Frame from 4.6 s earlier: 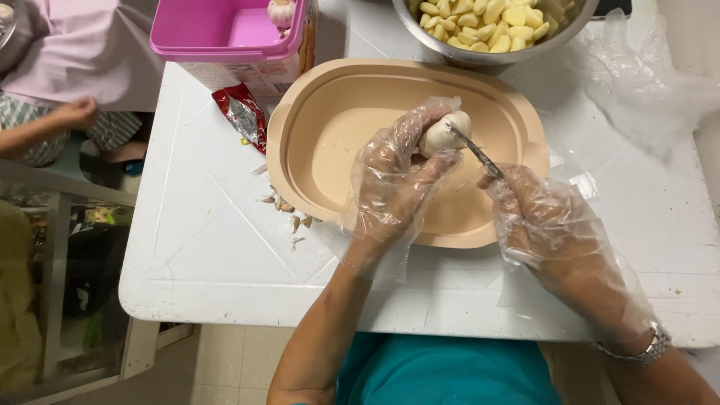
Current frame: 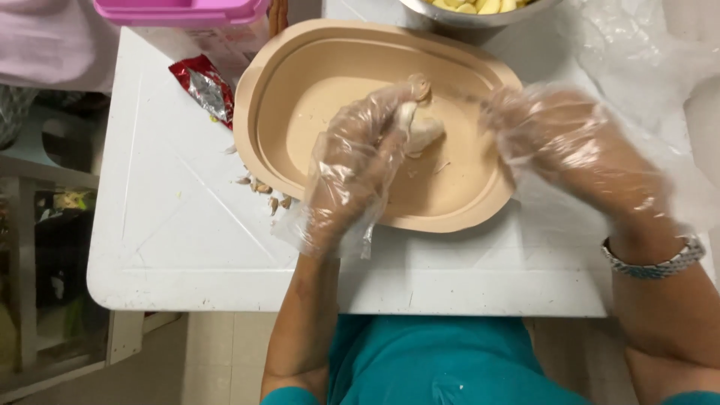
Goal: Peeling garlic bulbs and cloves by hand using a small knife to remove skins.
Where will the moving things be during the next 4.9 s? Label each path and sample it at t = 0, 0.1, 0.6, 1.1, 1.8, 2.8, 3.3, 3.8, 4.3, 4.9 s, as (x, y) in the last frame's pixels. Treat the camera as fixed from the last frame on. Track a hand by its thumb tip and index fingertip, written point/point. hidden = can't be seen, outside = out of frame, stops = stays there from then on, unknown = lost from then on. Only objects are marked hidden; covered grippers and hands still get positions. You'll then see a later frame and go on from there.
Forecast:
small paring knife: (477, 101) (486, 71) (447, 89) (466, 72) (466, 95) (623, 90) (470, 90) (469, 110) (449, 117) (447, 113)
garlic bulb piece: (405, 114) (416, 116) (422, 122) (434, 125) (416, 108) (425, 118) (414, 105) (425, 96) (423, 99) (430, 109)
left hand: (419, 125)/(427, 99) (414, 122)/(419, 97) (426, 120)/(437, 124) (420, 131)/(412, 97) (402, 103)/(417, 89) (429, 125)/(428, 102) (416, 107)/(423, 82) (425, 104)/(426, 77) (429, 108)/(423, 87) (434, 114)/(420, 98)
right hand: (521, 131)/(491, 128) (500, 131)/(488, 117) (441, 148)/(433, 108) (451, 120)/(458, 108) (478, 147)/(458, 110) (569, 126)/(591, 74) (493, 146)/(475, 96) (494, 154)/(469, 84) (457, 141)/(445, 85) (475, 140)/(459, 91)

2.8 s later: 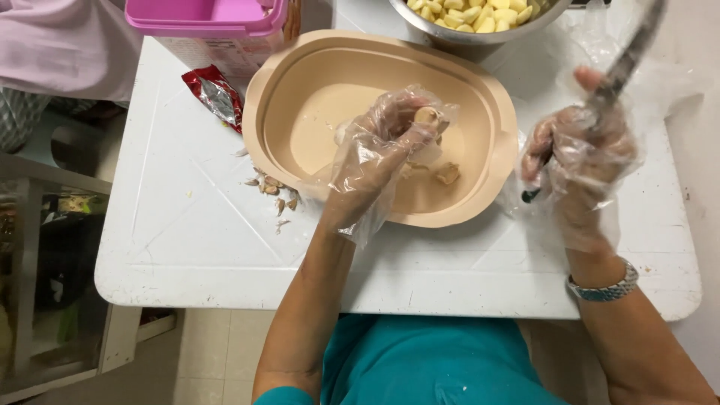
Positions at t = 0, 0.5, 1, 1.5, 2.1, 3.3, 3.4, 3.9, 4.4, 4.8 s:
small paring knife: (602, 99) (467, 96) (465, 114) (448, 121) (446, 120) (469, 117) (462, 121) (465, 117) (472, 109) (452, 123)
garlic bulb piece: (426, 119) (417, 109) (426, 101) (425, 103) (430, 112) (430, 109) (431, 113) (431, 104) (436, 106) (421, 93)
left hand: (430, 124)/(429, 106) (419, 110)/(424, 89) (426, 107)/(427, 85) (430, 110)/(425, 93) (435, 116)/(422, 102) (418, 109)/(421, 91) (424, 123)/(425, 92) (424, 103)/(433, 89) (421, 107)/(431, 96) (410, 99)/(415, 86)
right hand: (556, 131)/(574, 85) (487, 145)/(471, 102) (488, 152)/(465, 92) (455, 141)/(444, 93) (471, 144)/(457, 100) (475, 125)/(456, 100) (479, 129)/(464, 89) (471, 122)/(460, 87) (476, 152)/(466, 95) (487, 182)/(467, 123)

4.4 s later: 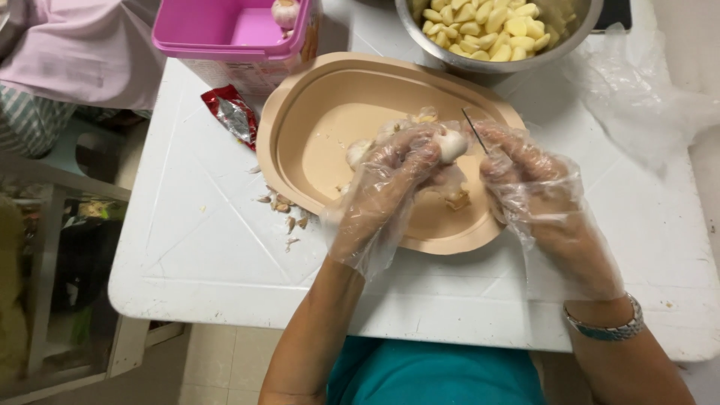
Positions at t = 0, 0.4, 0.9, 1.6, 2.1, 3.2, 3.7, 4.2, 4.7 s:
small paring knife: (485, 150) (464, 161) (463, 164) (463, 166) (464, 169) (474, 146) (474, 142) (470, 158) (497, 139)
garlic bulb piece: (449, 144) (434, 132) (435, 145) (437, 140) (438, 144) (415, 141) (434, 146) (444, 156) (456, 157)
left hand: (433, 146)/(444, 133) (422, 140)/(427, 125) (440, 151)/(437, 128) (436, 155)/(433, 126) (443, 157)/(432, 129) (409, 163)/(413, 121) (428, 158)/(437, 123) (435, 170)/(429, 139) (447, 165)/(446, 148)
right hand: (489, 194)/(479, 134) (499, 223)/(479, 160) (493, 218)/(477, 184) (486, 209)/(469, 179) (496, 220)/(468, 184) (487, 187)/(465, 169) (471, 182)/(467, 131) (452, 185)/(455, 150) (484, 205)/(495, 136)

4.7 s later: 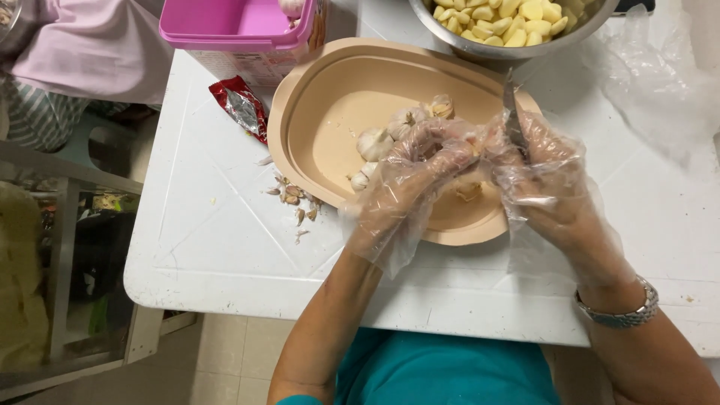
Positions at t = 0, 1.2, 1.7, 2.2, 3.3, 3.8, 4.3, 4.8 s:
small paring knife: (515, 127) (604, 138) (560, 175) (527, 204) (457, 148) (457, 151) (468, 142) (458, 148)
garlic bulb piece: (472, 145) hidden hidden hidden (430, 143) (433, 134) (444, 128) (432, 131)
left hand: (464, 154)/(462, 137) (472, 223)/(463, 216) unknown
right hand: (500, 195)/(513, 124) (642, 246)/(620, 127) unknown

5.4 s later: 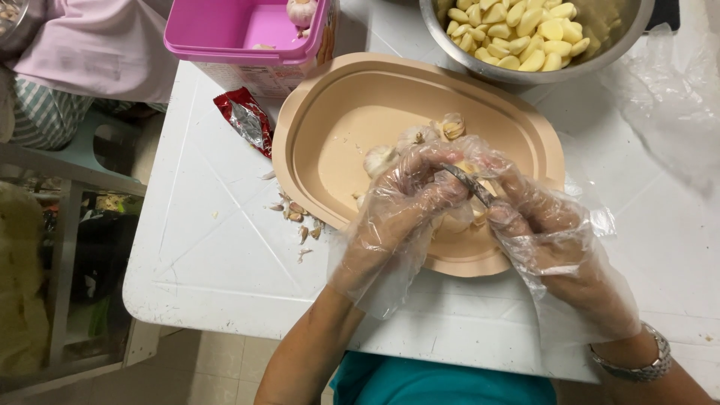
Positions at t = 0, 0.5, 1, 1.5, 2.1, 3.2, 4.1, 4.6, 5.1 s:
small paring knife: (478, 191) (482, 195) (485, 186) (471, 193) (479, 179) (519, 164) (474, 199) (483, 188) (525, 154)
garlic bulb piece: (459, 173) (461, 184) (469, 183) (463, 190) (470, 185) (471, 199) (456, 173) (458, 179) (453, 178)
left hand: (456, 185)/(457, 161) (462, 198)/(458, 169) (470, 195)/(465, 155) (479, 183)/(475, 165) (459, 193)/(461, 168) (463, 205)/(475, 184) (449, 183)/(459, 154) (460, 191)/(463, 161) (446, 191)/(454, 160)
right hand: (494, 223)/(492, 159) (492, 223)/(475, 180) (500, 208)/(494, 151) (490, 209)/(482, 164) (499, 197)/(490, 172) (545, 181)/(521, 188) (487, 228)/(477, 167) (502, 242)/(479, 176) (536, 189)/(523, 128)

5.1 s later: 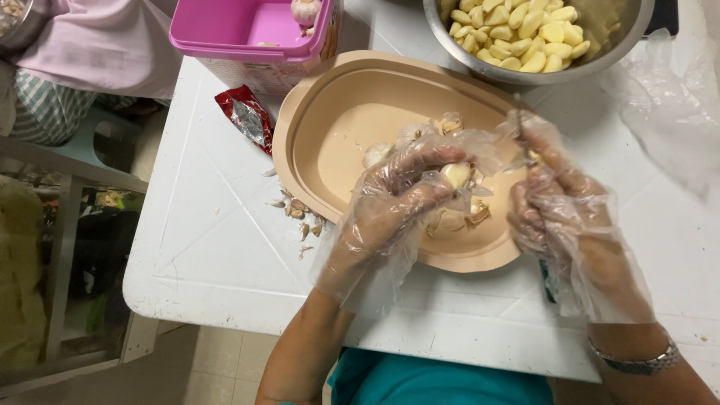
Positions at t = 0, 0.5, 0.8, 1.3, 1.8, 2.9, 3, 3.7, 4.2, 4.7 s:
small paring knife: (526, 152) (501, 187) (478, 187) (488, 177) (481, 192) (500, 184) (497, 184) (486, 188) (489, 182) (487, 181)
left hand: (449, 187)/(457, 156) (453, 183)/(465, 147) (460, 191)/(466, 154) (464, 190)/(470, 155) (456, 183)/(460, 149) (451, 178)/(462, 152) (451, 180)/(461, 149) (465, 181)/(470, 145) (466, 180)/(466, 144) (464, 184)/(463, 142)
right hand: (537, 187)/(525, 127) (519, 230)/(522, 146) (490, 222)/(479, 158) (502, 225)/(485, 164) (496, 217)/(482, 165) (508, 225)/(507, 150) (506, 225)/(505, 151) (490, 221)/(487, 151) (495, 210)/(477, 150) (494, 226)/(490, 160)

